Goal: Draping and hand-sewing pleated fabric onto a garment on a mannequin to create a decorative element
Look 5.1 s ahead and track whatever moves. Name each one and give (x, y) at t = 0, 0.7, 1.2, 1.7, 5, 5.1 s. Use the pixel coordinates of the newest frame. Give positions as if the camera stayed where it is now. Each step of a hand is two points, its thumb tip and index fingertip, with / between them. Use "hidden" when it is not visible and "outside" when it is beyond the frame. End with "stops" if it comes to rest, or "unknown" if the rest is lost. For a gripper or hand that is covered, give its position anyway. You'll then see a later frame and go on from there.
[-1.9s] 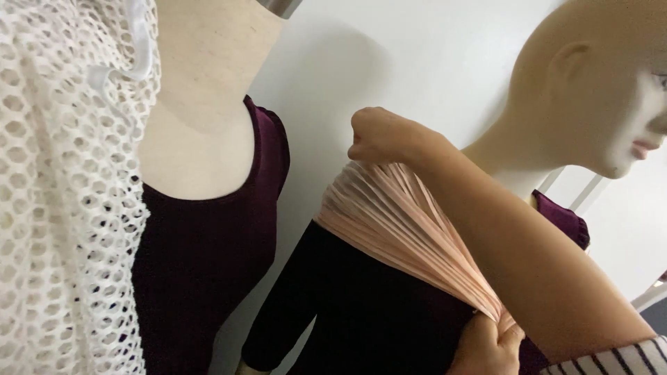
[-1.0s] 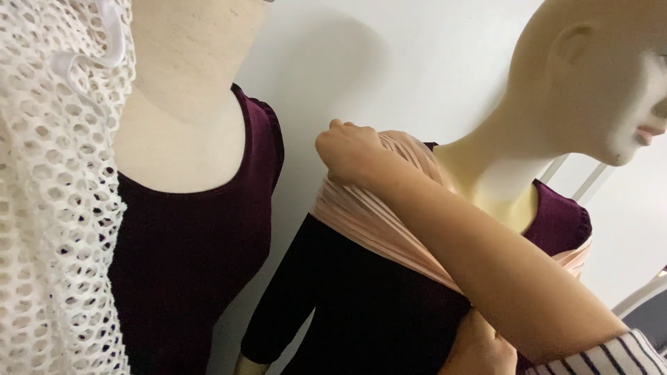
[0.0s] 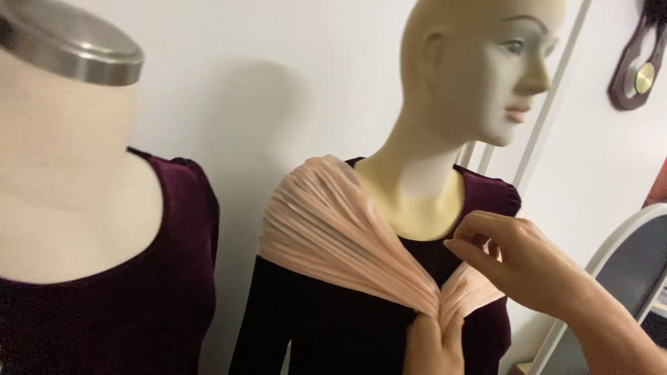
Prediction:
peach pleated fabric: (391, 273) (400, 272) (405, 278) (385, 280) (411, 286) (406, 287)
left hand: (461, 309)/(454, 283) (454, 314)/(453, 307) (464, 308)/(459, 333) (443, 318)/(444, 336) unknown
right hand: (448, 244)/(461, 257) (343, 165)/(359, 159) (378, 158)/(364, 165) (537, 219)/(523, 225) (554, 194)/(534, 182) (552, 197)/(532, 187)

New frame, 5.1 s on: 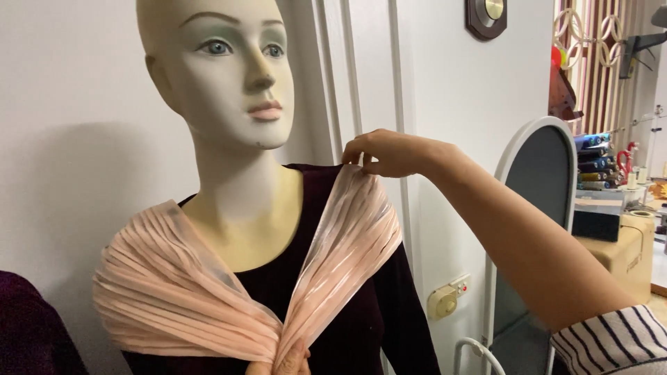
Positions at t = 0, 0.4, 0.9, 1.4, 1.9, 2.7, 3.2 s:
right hand: (365, 169)/(348, 166) (320, 136)/(317, 134) (330, 148)/(334, 158) (386, 173)/(371, 171) (382, 166)/(377, 169) (394, 202)/(390, 201) (406, 198)/(402, 194)

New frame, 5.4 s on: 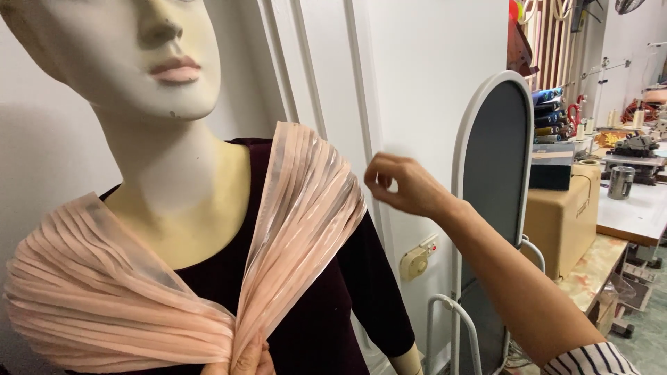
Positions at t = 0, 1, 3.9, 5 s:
right hand: (373, 190)/(368, 190) (367, 196)/(359, 191) (338, 148)/(336, 150) (357, 161)/(349, 156)

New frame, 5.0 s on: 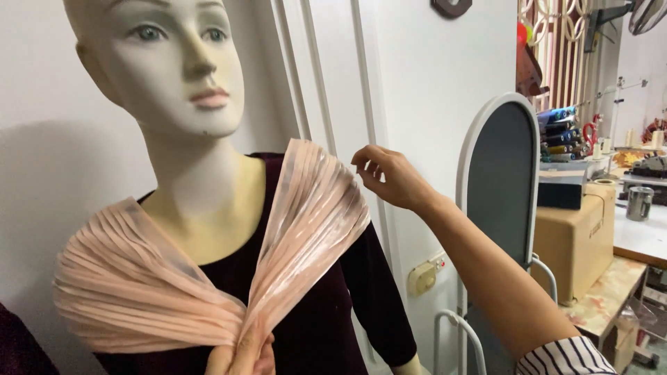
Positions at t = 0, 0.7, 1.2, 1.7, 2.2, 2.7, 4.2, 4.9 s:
peach pleated fabric: (203, 310) (200, 311) (194, 311) (197, 313) (199, 305) (194, 312) (175, 328) (169, 332)
left hand: (257, 319)/(271, 346) (247, 314)/(263, 350) (254, 323)/(253, 352) (262, 344)/(254, 353) (245, 330)/(244, 343) (240, 336)/(244, 330) (173, 363)/outside (177, 350)/(186, 361)
right hand: (360, 174)/(354, 169) (331, 202)/(323, 199) (271, 339)/(248, 343) (252, 310)/(249, 350) (248, 316)/(232, 344) (244, 320)/(217, 336) (211, 329)/(215, 347) (211, 328)/(230, 363)

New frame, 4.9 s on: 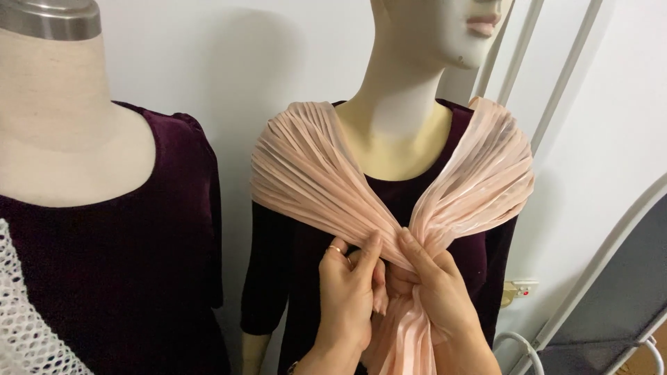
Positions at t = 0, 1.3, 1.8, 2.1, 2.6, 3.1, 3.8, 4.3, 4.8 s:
peach pleated fabric: (370, 219) (376, 223) (379, 226) (379, 225) (376, 226) (377, 227) (380, 229) stops
left hand: (377, 235)/(375, 247) (386, 251)/(382, 263) (387, 239)/(394, 252) (389, 239)/(396, 248) (385, 246)/(393, 258) (371, 249)/(368, 236) (385, 245)/(397, 284) (376, 257)/(385, 255) (371, 261)/(386, 259)
right hand: (402, 232)/(412, 267) (402, 235)/(392, 218) (403, 240)/(391, 235) (399, 241)/(394, 239) (400, 237)/(391, 223) (401, 236)/(389, 215) (400, 242)/(401, 262) (408, 235)/(401, 236) (406, 238)/(397, 221)

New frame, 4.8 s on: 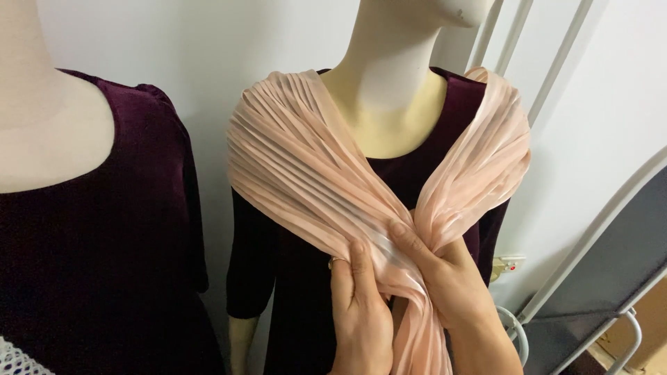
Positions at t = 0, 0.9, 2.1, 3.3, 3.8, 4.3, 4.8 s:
peach pleated fabric: (367, 217) (361, 211) (356, 210) (355, 215) (357, 213) (350, 215) (357, 218)
left hand: (357, 247)/(374, 243) (373, 235)/(383, 244) (366, 239)/(378, 267) (375, 231)/(396, 222) (374, 233)/(376, 215) (374, 235)/(382, 226) (392, 258)/(395, 262)
right hand: (395, 223)/(385, 204) (400, 216)/(396, 231) (389, 226)/(380, 216) (391, 231)/(391, 244) (392, 234)/(395, 239) (385, 238)/(382, 243) (374, 245)/(367, 238)

